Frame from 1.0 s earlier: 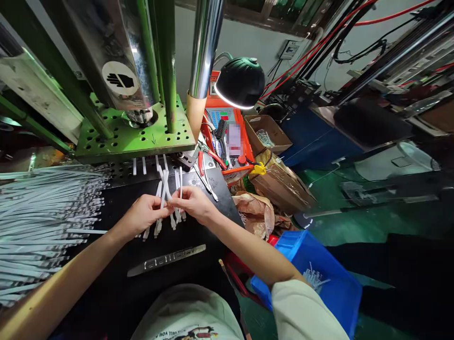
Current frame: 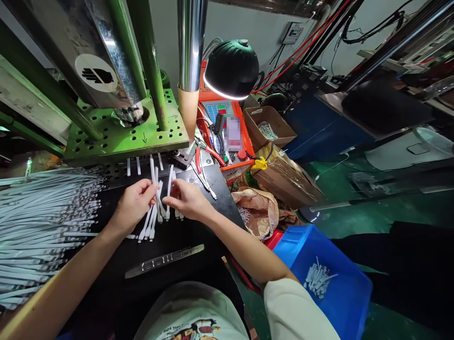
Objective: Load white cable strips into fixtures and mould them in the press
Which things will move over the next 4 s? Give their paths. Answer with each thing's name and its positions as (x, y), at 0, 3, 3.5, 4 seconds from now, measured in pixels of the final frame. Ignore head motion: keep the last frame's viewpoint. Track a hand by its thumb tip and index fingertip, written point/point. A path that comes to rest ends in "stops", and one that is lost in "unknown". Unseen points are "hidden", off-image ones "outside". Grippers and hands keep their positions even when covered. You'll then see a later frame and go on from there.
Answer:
red-handled cutters: (199, 158) hidden hidden outside

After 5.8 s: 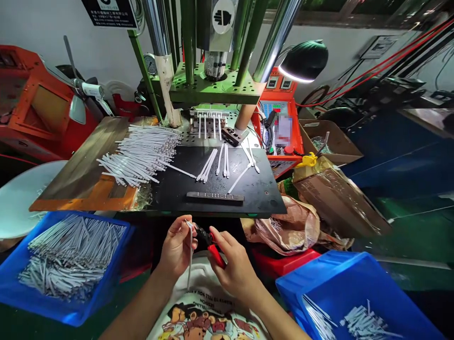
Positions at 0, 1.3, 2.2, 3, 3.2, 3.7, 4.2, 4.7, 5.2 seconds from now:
red-handled cutters: (211, 246) (213, 246) (215, 248) (218, 243) (217, 245) (216, 249) (213, 255) (213, 244) (221, 244)
white cable strip: (190, 255) (192, 243) (195, 229) (197, 226) (198, 227) (196, 231) (198, 233) (198, 223) (198, 221)
left hand: (189, 224)/(190, 221) (190, 223)/(195, 235) (190, 223)/(196, 239) (193, 216)/(192, 238) (196, 217)/(192, 239) (193, 222)/(190, 243) (199, 227)/(189, 245) (198, 219)/(196, 217) (205, 226)/(205, 212)
right hand: (213, 255)/(206, 228) (218, 249)/(211, 230) (221, 253)/(219, 227) (226, 247)/(223, 223) (222, 249)/(217, 228) (218, 257)/(215, 231) (212, 267)/(206, 266) (212, 254)/(207, 242) (217, 259)/(224, 259)

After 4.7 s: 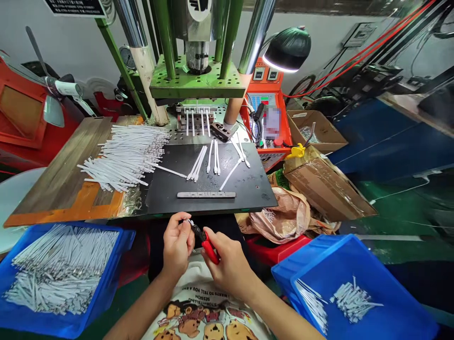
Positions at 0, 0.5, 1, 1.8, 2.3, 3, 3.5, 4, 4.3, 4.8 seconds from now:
red-handled cutters: (206, 244) (213, 243) (223, 244) (269, 225) (230, 221) (216, 225) (205, 225) (202, 231) stops
white cable strip: (189, 224) (188, 222) (204, 202) (231, 167) (217, 193) (195, 230) (182, 229) (181, 237) (182, 241) (171, 214)
white cable strip: (230, 175) (230, 175) (230, 175) (230, 199) (221, 210) (208, 226) (195, 229) (192, 235) (183, 220) (184, 231)
left hand: (188, 220)/(187, 218) (197, 226)/(196, 213) unknown
right hand: (205, 254)/(200, 241) (210, 259)/(217, 257) (231, 257)/(223, 235) (260, 228)/(267, 202) (228, 226)/(228, 197) (217, 229)/(209, 207) (207, 230)/(202, 205) (200, 238)/(193, 215) (202, 239)/(193, 217) (205, 238)/(197, 217)

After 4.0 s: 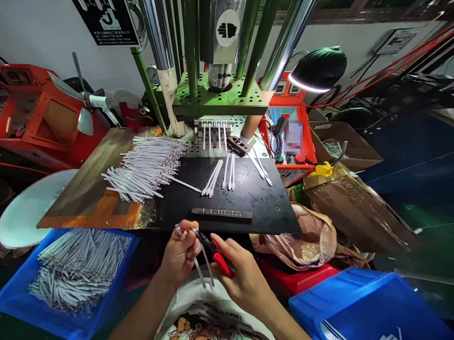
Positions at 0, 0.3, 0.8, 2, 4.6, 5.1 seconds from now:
red-handled cutters: (216, 255) (217, 256) (219, 254) (221, 251) (263, 283) (276, 206)
white cable strip: (195, 262) (196, 267) (185, 234) (186, 239) hidden hidden
white cable strip: (206, 258) (197, 240) (197, 251) (197, 234) hidden (176, 207)
left hand: (194, 231)/(191, 230) (198, 235)/(195, 240) (192, 225)/(196, 248) (192, 232)/(202, 235) unknown
right hand: (215, 263)/(208, 236) (216, 264)/(207, 238) (220, 263)/(212, 238) (227, 257)/(223, 228) (243, 297)/(245, 286) (265, 211)/(270, 191)

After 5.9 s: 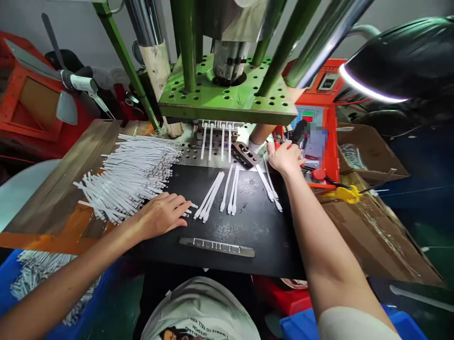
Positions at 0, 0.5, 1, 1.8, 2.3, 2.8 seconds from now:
red-handled cutters: (279, 144) (280, 154) stops
white cable strip: (189, 205) (184, 207) (167, 203) (240, 267) (229, 306) (243, 273)
left hand: (181, 221)/(187, 205) (176, 213)/(186, 205) (130, 209)/(129, 206) (204, 252)/(209, 249) (206, 249)/(208, 251) (188, 245)/(191, 236)
right hand: (268, 144)/(284, 145) (197, 205)/(200, 203) (192, 214)/(189, 216) (224, 254)/(217, 254) (223, 255)/(217, 255) (188, 203)/(190, 208)

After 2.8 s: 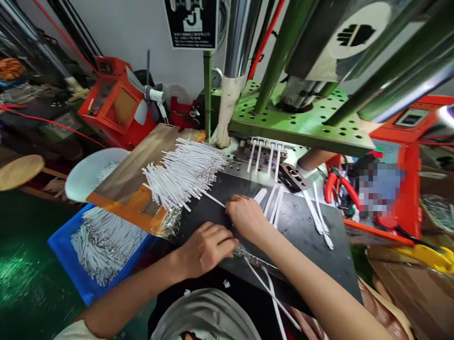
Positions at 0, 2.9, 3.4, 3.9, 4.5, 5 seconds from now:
slotted metal fixture bar: (267, 144) (267, 144) (269, 147) (271, 151) (258, 242) (259, 239)
set of moulded white cable strips: (264, 160) (264, 160) (259, 165) (260, 177) (256, 263) (258, 252)
left hand: (229, 249)/(232, 242) (228, 173)/(233, 168) unknown

